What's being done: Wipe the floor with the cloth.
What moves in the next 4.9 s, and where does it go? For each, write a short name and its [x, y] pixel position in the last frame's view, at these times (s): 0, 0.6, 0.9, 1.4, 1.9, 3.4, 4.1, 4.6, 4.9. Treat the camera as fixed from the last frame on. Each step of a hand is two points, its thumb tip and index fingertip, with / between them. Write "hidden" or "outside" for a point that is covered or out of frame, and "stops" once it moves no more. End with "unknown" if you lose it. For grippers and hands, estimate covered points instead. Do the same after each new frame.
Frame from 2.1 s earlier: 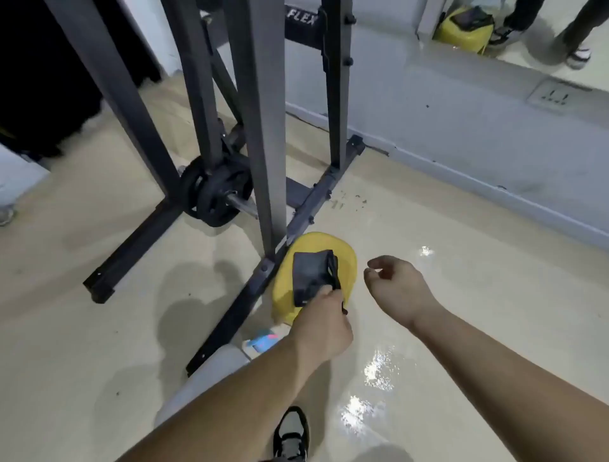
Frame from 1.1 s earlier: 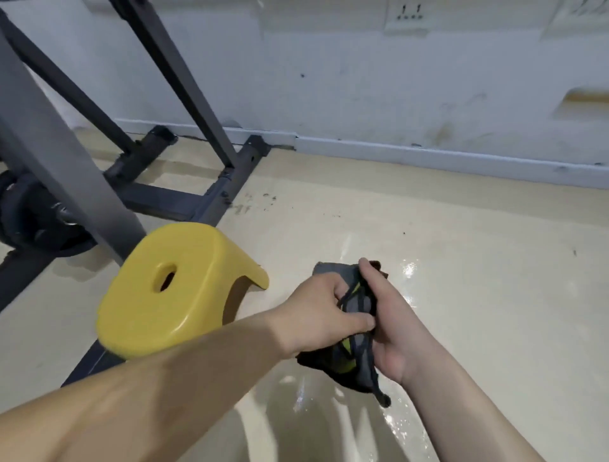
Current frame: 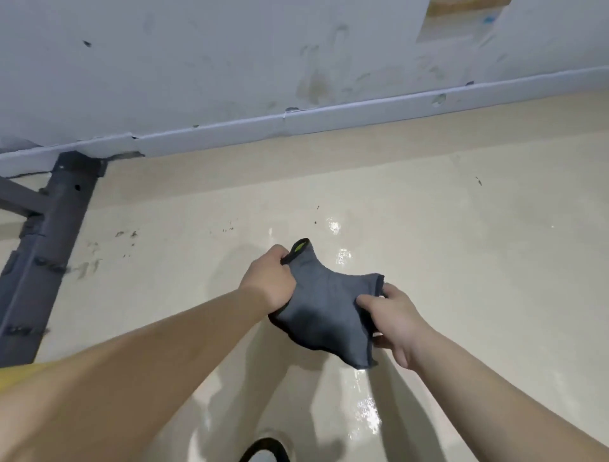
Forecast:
gray cloth with black trim and green lining: [326, 307] [314, 265] [306, 243] [293, 193] [266, 245] [235, 252] [273, 208] [284, 267] [330, 212]
left hand: [280, 265]/[292, 262] [266, 253]/[267, 238] [244, 235]/[234, 204] [242, 232]/[210, 198] [229, 244]/[209, 199] [208, 251]/[190, 205] [214, 255]/[189, 206] [222, 248]/[218, 202] [266, 253]/[256, 215]
right hand: [363, 307]/[356, 298] [302, 275]/[303, 244] [285, 249]/[295, 223] [268, 193]/[286, 178] [249, 261]/[253, 234] [225, 270]/[218, 243] [252, 220]/[272, 197] [285, 286]/[281, 265] [306, 219]/[324, 194]

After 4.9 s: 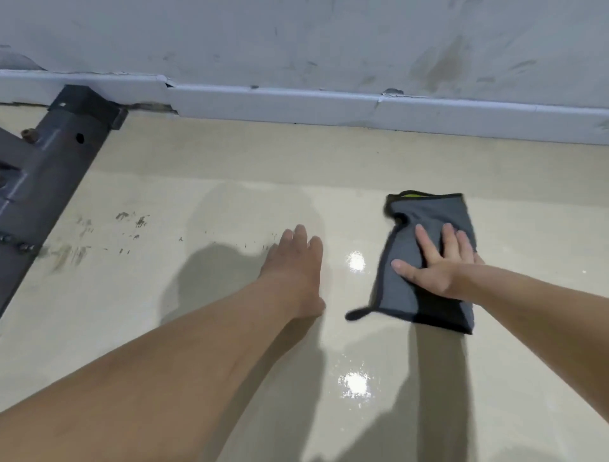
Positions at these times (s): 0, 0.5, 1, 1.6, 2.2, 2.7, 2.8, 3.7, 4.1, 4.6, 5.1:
gray cloth with black trim and green lining: [428, 261] [408, 329] [443, 210] [580, 340] outside outside outside outside outside outside outside
left hand: [320, 300]/[314, 237] [350, 299]/[314, 218] [347, 299]/[313, 215] [494, 301]/[493, 274] [558, 303]/[541, 247] outside outside outside outside/[606, 230] [603, 284]/[599, 236] outside
right hand: [390, 262]/[417, 227] [388, 352]/[393, 308] [409, 216]/[427, 179] [584, 388]/[544, 314] outside outside outside outside outside outside outside

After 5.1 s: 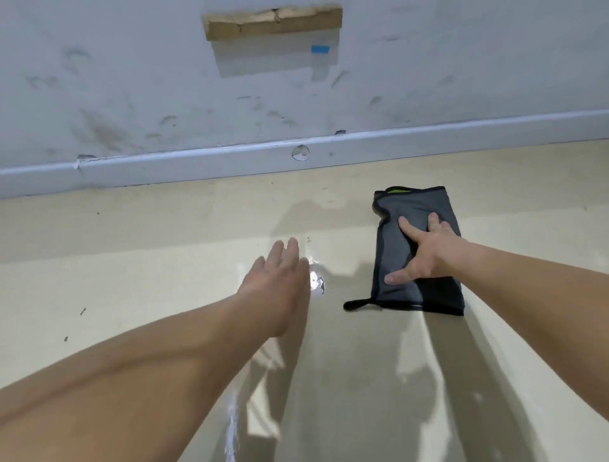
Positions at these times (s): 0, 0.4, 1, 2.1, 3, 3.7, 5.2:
gray cloth with black trim and green lining: [418, 251] [522, 365] [560, 280] outside outside outside outside
left hand: [280, 315]/[299, 253] [457, 328]/[465, 319] [465, 323]/[463, 300] outside/[608, 327] outside outside/[605, 258] [599, 407]/[602, 347]
right hand: [377, 282]/[399, 212] [495, 427]/[491, 313] [515, 297]/[539, 233] outside outside outside [604, 398]/outside

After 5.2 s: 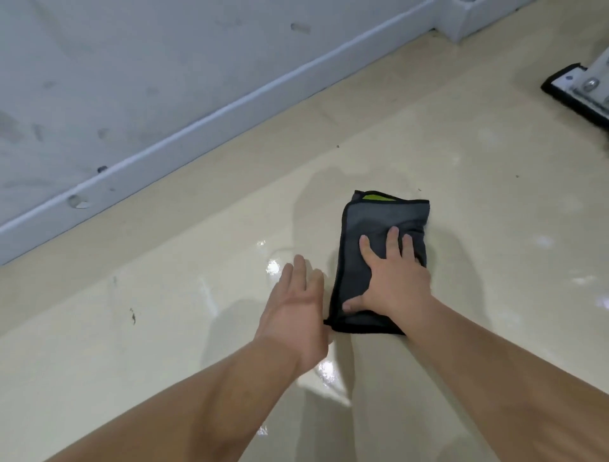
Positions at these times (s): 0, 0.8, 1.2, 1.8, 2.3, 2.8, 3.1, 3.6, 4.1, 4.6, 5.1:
gray cloth with black trim and green lining: [381, 264] [289, 419] [313, 399] [458, 323] outside outside [603, 398] [401, 433] [392, 422] [230, 407] outside
left hand: [320, 320]/[317, 271] [270, 421]/[281, 381] [280, 419]/[283, 386] [418, 392]/[416, 352] [597, 399]/[590, 345] outside outside/[530, 425] outside/[360, 433] [450, 441]/[411, 366] [264, 411]/[246, 355] outside
right hand: [338, 306]/[363, 230] outside/[301, 380] [304, 409]/[315, 352] [443, 337]/[454, 281] [604, 353]/outside outside [545, 410]/[601, 363] outside/[386, 391] [462, 431]/[476, 444] [325, 426]/[337, 418] [288, 442]/[296, 451]

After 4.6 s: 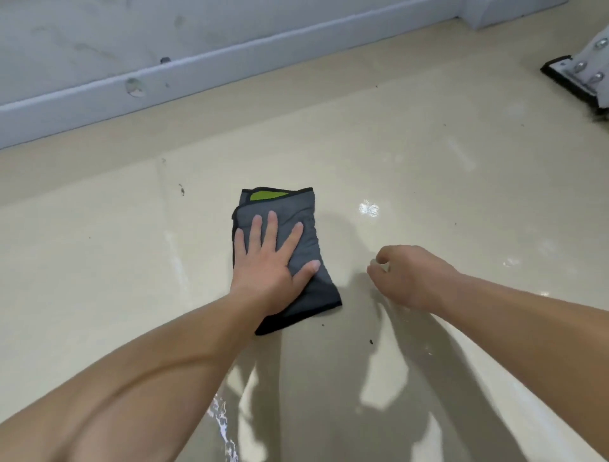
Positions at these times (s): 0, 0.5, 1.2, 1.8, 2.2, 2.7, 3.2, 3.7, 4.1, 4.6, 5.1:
gray cloth with black trim and green lining: [282, 259] [302, 368] [213, 394] [256, 403] [233, 398] [182, 458] outside outside outside outside outside
left hand: [316, 258]/[298, 220] [324, 403]/[333, 343] [252, 384]/[214, 344] [290, 457]/[252, 411] [270, 409]/[238, 351] outside/[193, 440] outside outside outside outside outside
right hand: [376, 261]/[380, 268] [339, 278]/[346, 285] [255, 313]/[265, 314] [285, 327]/[287, 325] [289, 332]/[291, 328] [183, 416]/[187, 410] outside outside outside outside outside

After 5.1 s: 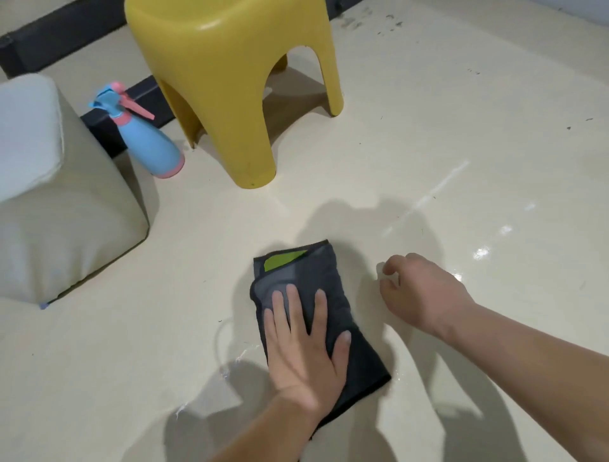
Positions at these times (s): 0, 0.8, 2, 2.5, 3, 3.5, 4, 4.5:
gray cloth with black trim and green lining: [314, 331] [282, 322] outside outside outside [336, 453] [331, 392] [240, 454]
left hand: [341, 330]/[316, 301] [311, 316]/[285, 284] outside outside outside outside/[303, 456] [361, 429]/[347, 357] outside/[265, 425]
right hand: [390, 274]/[384, 273] [347, 284]/[348, 284] outside outside outside outside/[330, 438] outside [279, 426]/[286, 415]

